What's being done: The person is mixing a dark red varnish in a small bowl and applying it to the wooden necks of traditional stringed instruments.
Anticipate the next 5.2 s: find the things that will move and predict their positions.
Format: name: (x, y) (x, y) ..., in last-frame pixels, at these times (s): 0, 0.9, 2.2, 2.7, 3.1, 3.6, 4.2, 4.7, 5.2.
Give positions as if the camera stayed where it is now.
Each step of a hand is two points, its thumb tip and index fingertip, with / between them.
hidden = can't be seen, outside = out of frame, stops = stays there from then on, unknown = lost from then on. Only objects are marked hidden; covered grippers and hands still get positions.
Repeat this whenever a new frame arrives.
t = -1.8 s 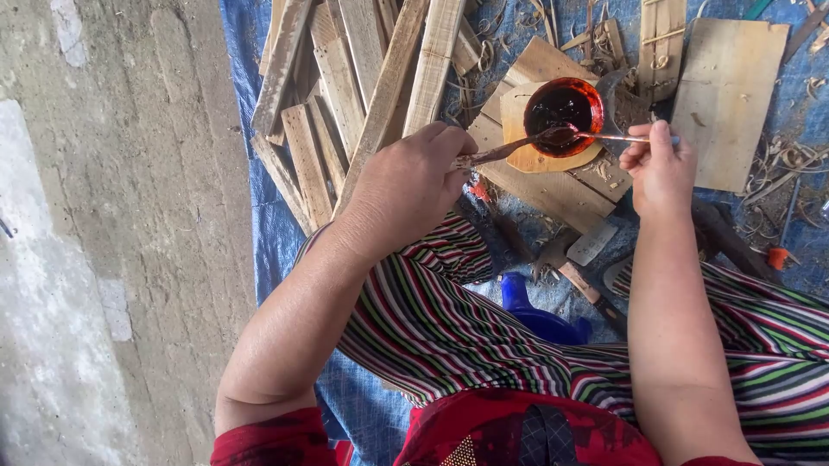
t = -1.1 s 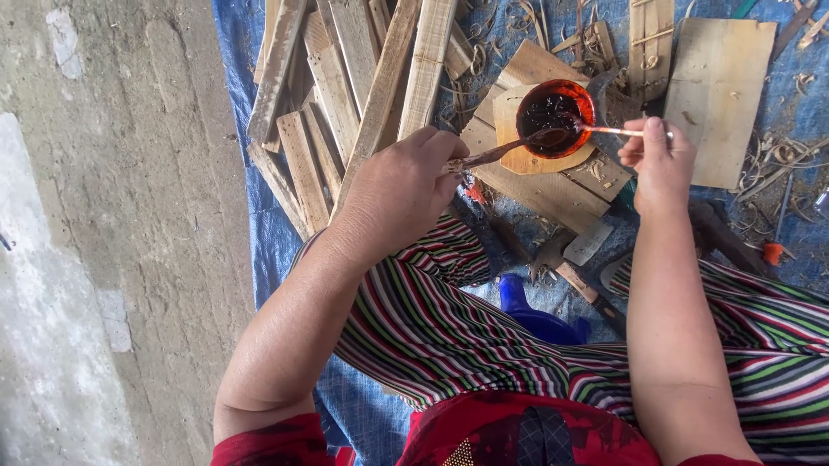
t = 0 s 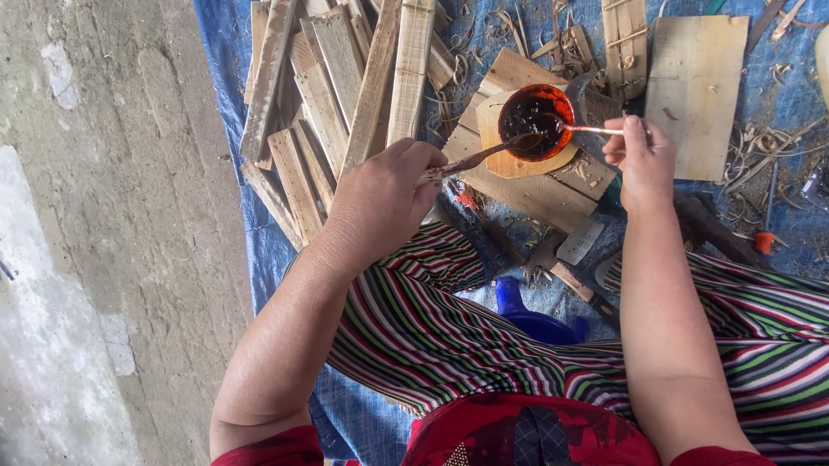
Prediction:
right hand: (632, 118)/(608, 125) (622, 118)/(605, 118) (627, 117)/(603, 130) (641, 110)/(621, 117) (602, 121)/(596, 121) (624, 122)/(610, 130) (611, 123)/(601, 120) (626, 113)/(613, 111) (619, 122)/(604, 126)

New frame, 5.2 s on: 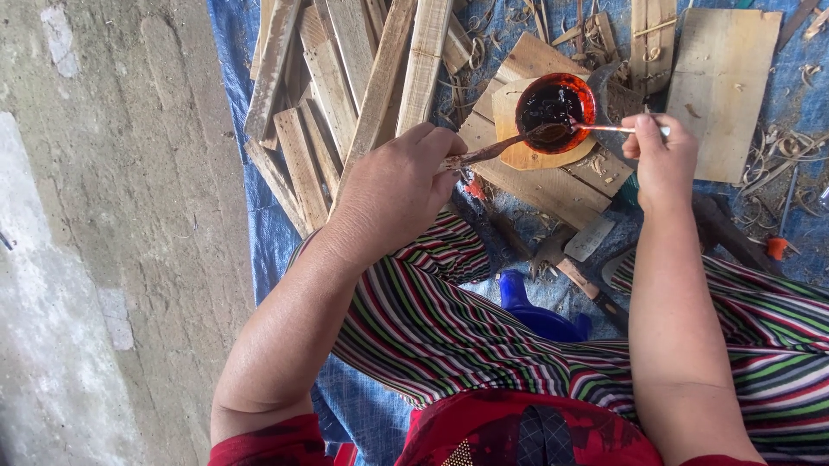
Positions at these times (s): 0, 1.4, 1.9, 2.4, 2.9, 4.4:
thin paintbrush: (618, 128) (619, 130) (614, 116) (615, 110) (612, 129) (611, 135)

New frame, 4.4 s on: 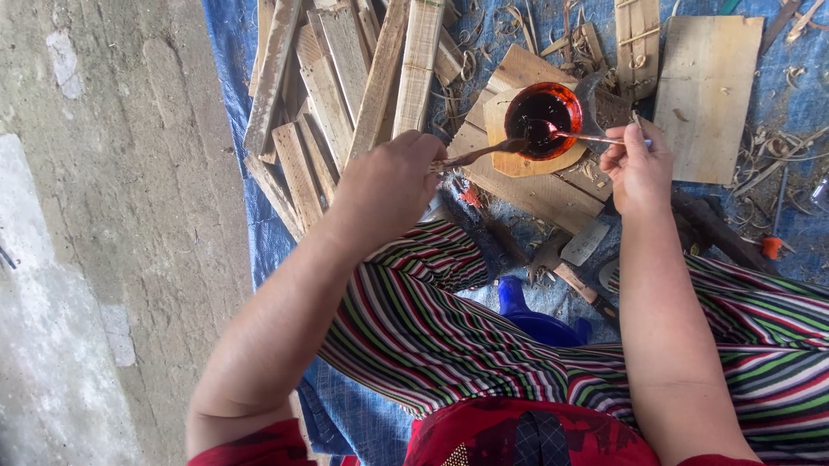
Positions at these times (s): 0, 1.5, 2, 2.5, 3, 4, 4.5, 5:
thin paintbrush: (601, 138) (611, 125) (614, 120) (603, 121) (601, 135) (603, 139) (609, 124) (612, 124)
carved wooden spoon: (477, 154) (490, 112) (492, 130) (489, 132) (476, 159) stops
left hand: (433, 178)/(438, 161) (463, 130)/(466, 120) (462, 145)/(465, 141) (462, 147)/(464, 142) (444, 188)/(445, 183) (443, 181)/(453, 175) (445, 185)/(455, 185) (443, 187)/(452, 186)
right hand: (635, 122)/(614, 129) (644, 118)/(624, 123) (649, 118)/(630, 120) (632, 128)/(617, 126) (642, 125)/(624, 134) (636, 125)/(613, 132) (633, 123)/(620, 118) (645, 117)/(627, 121)

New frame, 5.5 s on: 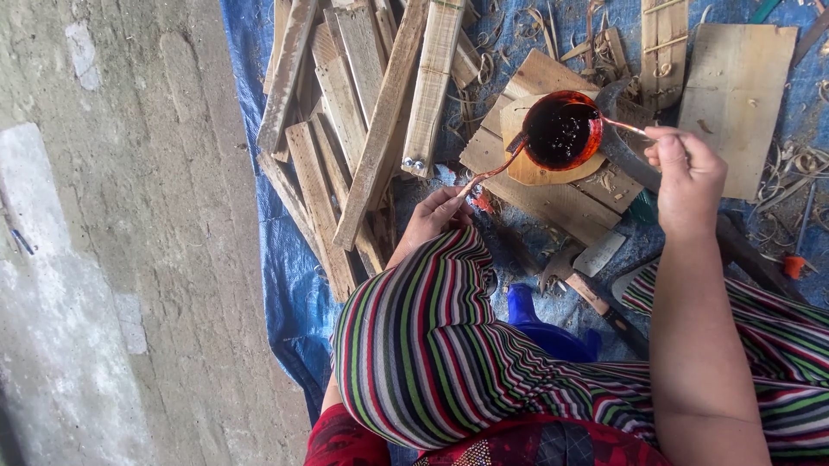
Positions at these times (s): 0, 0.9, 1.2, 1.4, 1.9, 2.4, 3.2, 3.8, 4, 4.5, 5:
thin paintbrush: (633, 128) (634, 135) (623, 138) (618, 140) (613, 148) (624, 139) (614, 142) (616, 150) (614, 150) (625, 134) (622, 149)
right hand: (664, 136)/(650, 132) (679, 131)/(657, 136) (656, 138)/(640, 134) (655, 138)/(637, 137) (650, 142)/(632, 146) (652, 139)/(635, 136) (643, 142)/(625, 139) (656, 140)/(634, 143) (649, 140)/(629, 144) (661, 137)/(643, 133) (663, 137)/(639, 143)

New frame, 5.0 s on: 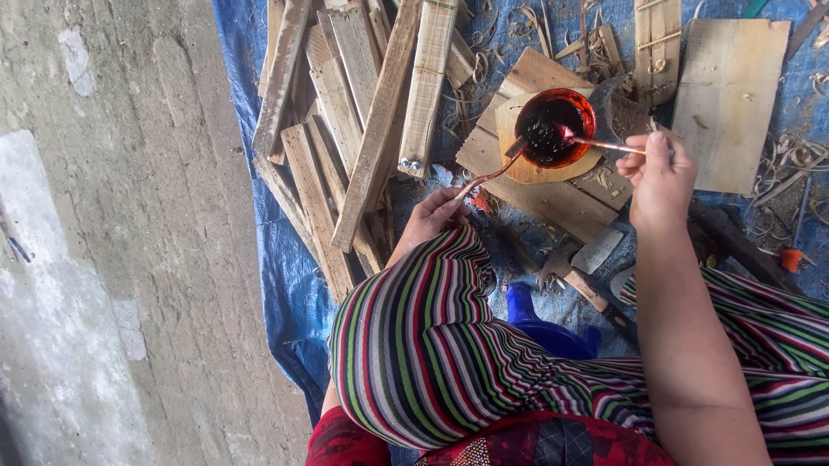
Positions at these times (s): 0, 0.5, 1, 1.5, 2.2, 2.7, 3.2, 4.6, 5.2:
thin paintbrush: (615, 146) (612, 134) (620, 144) (617, 137) (632, 134) (614, 138) (616, 150) (633, 131) (609, 144)
right hand: (656, 133)/(632, 140) (646, 135)/(629, 132) (664, 130)/(637, 137) (651, 135)/(632, 134) (676, 126)/(652, 131) (638, 136)/(626, 134) (633, 142)/(632, 140) (658, 130)/(644, 127) (638, 134)/(620, 141)

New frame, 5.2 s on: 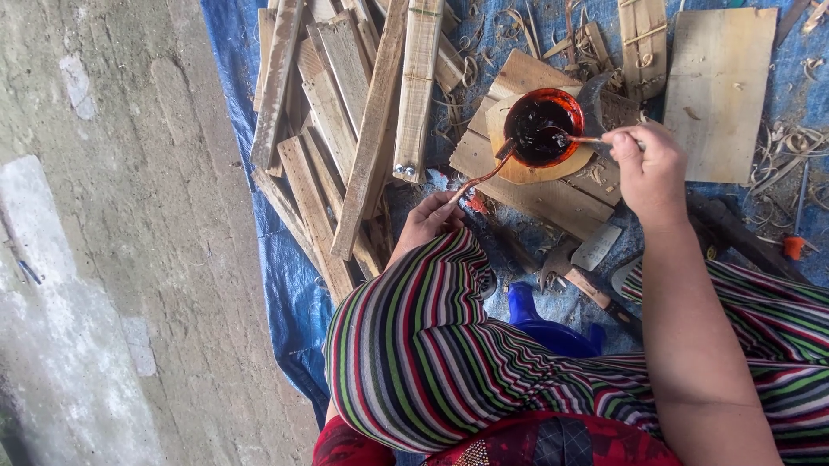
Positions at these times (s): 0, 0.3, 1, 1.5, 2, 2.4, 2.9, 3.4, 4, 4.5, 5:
thin paintbrush: (597, 140) (599, 132) (610, 134) (606, 143) (611, 134) (605, 146) (623, 127) (601, 137) (601, 149) stops
right hand: (626, 129)/(609, 136) (627, 126)/(610, 130) (636, 128)/(622, 129) (634, 132)/(617, 136) (637, 130)/(621, 129) (639, 131)/(617, 138) (654, 120)/(633, 120) (632, 128)/(616, 133) (636, 132)/(614, 142) (636, 131)/(611, 143) (644, 128)/(618, 144)

